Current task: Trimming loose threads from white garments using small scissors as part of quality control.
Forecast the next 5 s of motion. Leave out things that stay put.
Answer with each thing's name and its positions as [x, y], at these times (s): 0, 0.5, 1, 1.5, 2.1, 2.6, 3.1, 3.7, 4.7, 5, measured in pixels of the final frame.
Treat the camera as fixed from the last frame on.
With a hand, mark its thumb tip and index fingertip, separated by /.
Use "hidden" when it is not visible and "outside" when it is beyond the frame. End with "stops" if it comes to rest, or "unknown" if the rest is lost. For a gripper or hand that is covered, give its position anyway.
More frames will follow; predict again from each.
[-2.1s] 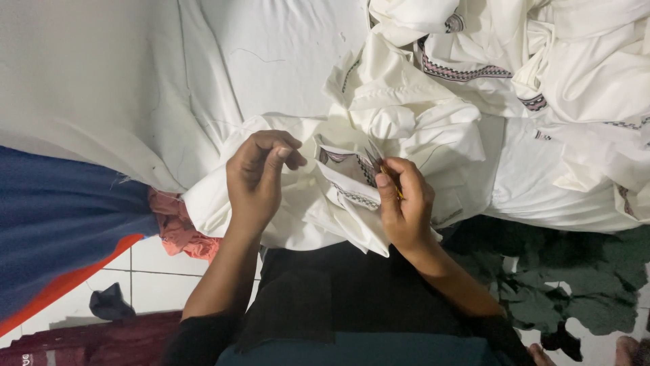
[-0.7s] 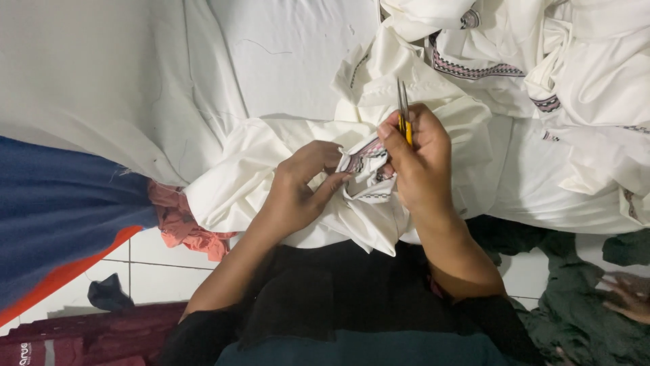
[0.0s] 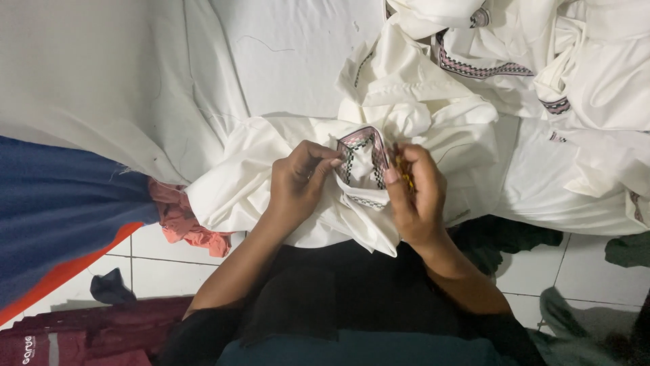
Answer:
yellow thread snips: [400, 165] [368, 177] [359, 174] [361, 171] [362, 183] [436, 165] [453, 165] [451, 157] [483, 138] [483, 135]
white garment with patterned trim: [345, 168] [346, 167] [347, 167] [347, 167] [348, 166] [355, 173] [357, 176] [359, 179] stops
left hand: [337, 159]/[334, 155] [332, 155]/[332, 158] [333, 155]/[336, 157] [329, 155]/[331, 157] [334, 159]/[339, 134] [351, 155]/[355, 128] [359, 158]/[363, 150] [364, 168]/[359, 156] [388, 156]/[390, 116] [384, 135]/[389, 142]
right hand: [389, 171]/[387, 158] [364, 188]/[371, 163] [359, 184]/[361, 163] [360, 181]/[361, 161] [355, 180]/[362, 168] [419, 165]/[424, 155] [442, 155]/[449, 152] [415, 147]/[415, 143] [464, 136]/[453, 138] [464, 134]/[457, 137]

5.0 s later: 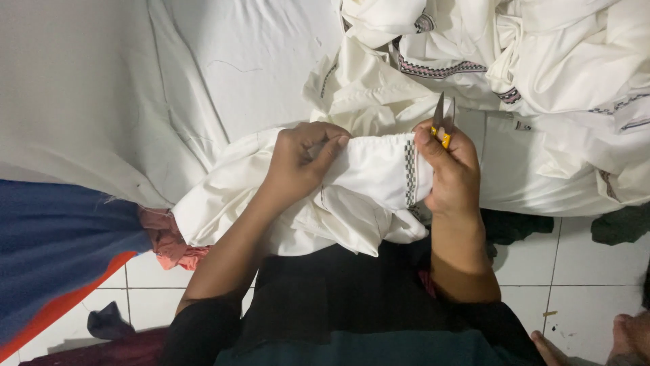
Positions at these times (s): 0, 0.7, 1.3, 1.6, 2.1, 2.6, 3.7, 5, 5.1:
yellow thread snips: [442, 128] [443, 128] [487, 146] [399, 184] [364, 174] [357, 175] [352, 173] [379, 169] [393, 159]
left hand: [346, 137]/[352, 143] [353, 140]/[354, 138] [326, 134]/[323, 137] [337, 134]/[330, 130] [331, 134]/[333, 131] [326, 130]/[333, 130] [326, 137]/[331, 131] [328, 141]/[329, 133] [330, 142]/[331, 134]
right hand: [424, 130]/[420, 133] [425, 129]/[420, 131] [471, 153]/[473, 135] [411, 180]/[380, 170] [370, 163]/[345, 170] [364, 162]/[339, 171] [359, 159]/[334, 178] [389, 164]/[360, 169] [388, 166]/[372, 161]

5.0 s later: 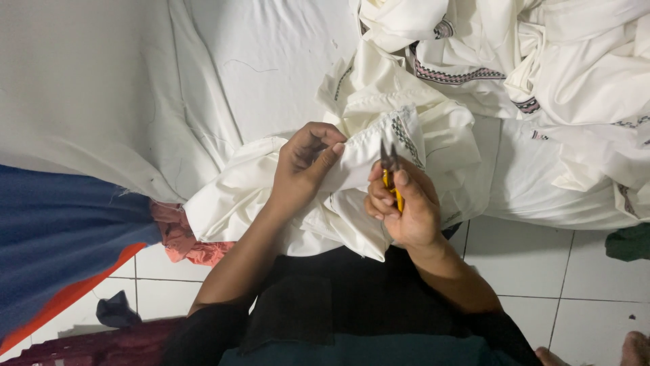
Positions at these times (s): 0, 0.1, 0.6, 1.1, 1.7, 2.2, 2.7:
yellow thread snips: [391, 175] [405, 166] [397, 169] [505, 144] [399, 169] [544, 79] [435, 73]
white garment with patterned trim: [342, 175] [342, 175] [352, 181] [353, 172] [353, 167] [355, 133] [328, 126]
left hand: [341, 144]/[342, 137] [342, 146]/[344, 138] [356, 167]/[357, 144] [319, 191]/[325, 158] [314, 152]/[320, 152] [267, 4]/[206, 13] [370, 159]/[379, 146]
right hand: [401, 171]/[371, 174] [400, 173]/[384, 166] [370, 164]/[382, 165] [476, 130]/[485, 141] [391, 176]/[398, 149] [483, 56]/[512, 69] [403, 86]/[428, 41]

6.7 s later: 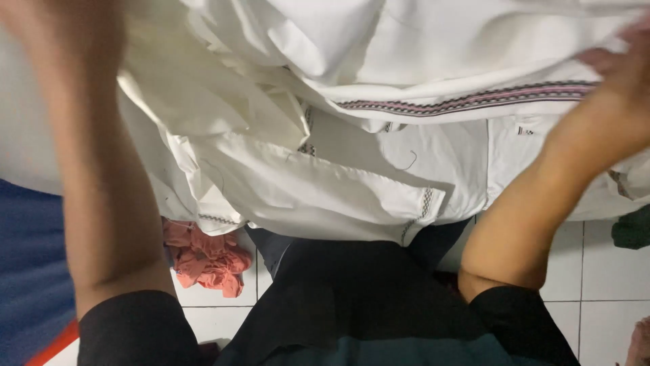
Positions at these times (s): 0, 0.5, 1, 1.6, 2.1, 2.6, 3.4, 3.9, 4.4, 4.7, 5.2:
yellow thread snips: hidden [394, 119] [499, 125] [412, 120] [415, 148] [398, 158] [395, 149] [398, 168] [383, 193] [379, 199] [378, 201]
white garment with patterned trim: [325, 86] [293, 99] [258, 93] [254, 93] [265, 121] [253, 133] [256, 137] [256, 138] [260, 136] stops
right hand: [623, 56]/[610, 53] [384, 130]/[400, 103] [488, 129]/[498, 109] [399, 129]/[413, 108] [391, 157]/[406, 158] [381, 166]/[387, 161] [374, 157]/[373, 159] [383, 174]/[376, 173] [389, 185]/[364, 191] [385, 190]/[361, 199] [385, 193]/[361, 203]

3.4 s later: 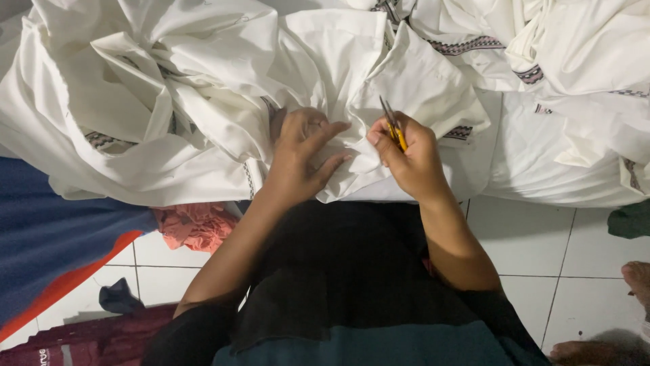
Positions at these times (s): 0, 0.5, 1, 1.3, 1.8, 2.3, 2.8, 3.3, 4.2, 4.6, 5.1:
yellow thread snips: [394, 126] [395, 148] [375, 175] [371, 181] [370, 183] [355, 182] [353, 181] [382, 154] [398, 139] [390, 140] [390, 140]
left hand: [347, 153]/[347, 127] [354, 141]/[355, 134] [351, 141]/[353, 139] [341, 146]/[346, 133] [345, 143]/[345, 143] [333, 153]/[334, 153] [327, 154]/[328, 155] [320, 163]/[323, 165] [348, 153]/[341, 145] [360, 163]/[350, 144] [342, 142]/[341, 144]
right hand: [368, 133]/[368, 136] [377, 155]/[369, 152] [383, 166]/[355, 170] [378, 172]/[351, 180] [378, 174]/[351, 184] [361, 170]/[339, 186] [354, 170]/[338, 185] [355, 159]/[375, 138] [381, 140]/[383, 155] [374, 140]/[376, 155] [373, 139]/[373, 155]

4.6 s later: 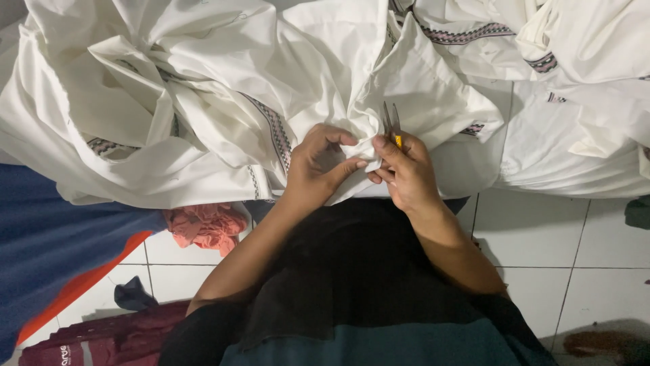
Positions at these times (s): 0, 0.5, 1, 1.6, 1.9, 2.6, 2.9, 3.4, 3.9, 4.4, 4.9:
yellow thread snips: [394, 135] [394, 136] [392, 137] [390, 140] [398, 138] [399, 142] [403, 141] [410, 142] [400, 148] [411, 144] [364, 187]
left hand: [364, 161]/[353, 141] [344, 140]/[344, 142] [353, 144]/[348, 145] [363, 148]/[354, 144] [345, 145]/[343, 140] [357, 152]/[359, 157] [343, 153]/[347, 161] [346, 149]/[348, 157] [367, 151]/[363, 159] [259, 136]/[268, 142] [369, 120]/[354, 92]
right hand: [378, 136]/[381, 152] [376, 136]/[377, 152] [376, 138]/[379, 156] [373, 141]/[376, 158] [381, 139]/[384, 158] [381, 144]/[386, 161] [386, 142]/[391, 161] [392, 146]/[394, 159] [383, 150]/[386, 165] [391, 146]/[394, 163] [356, 183]/[361, 180]

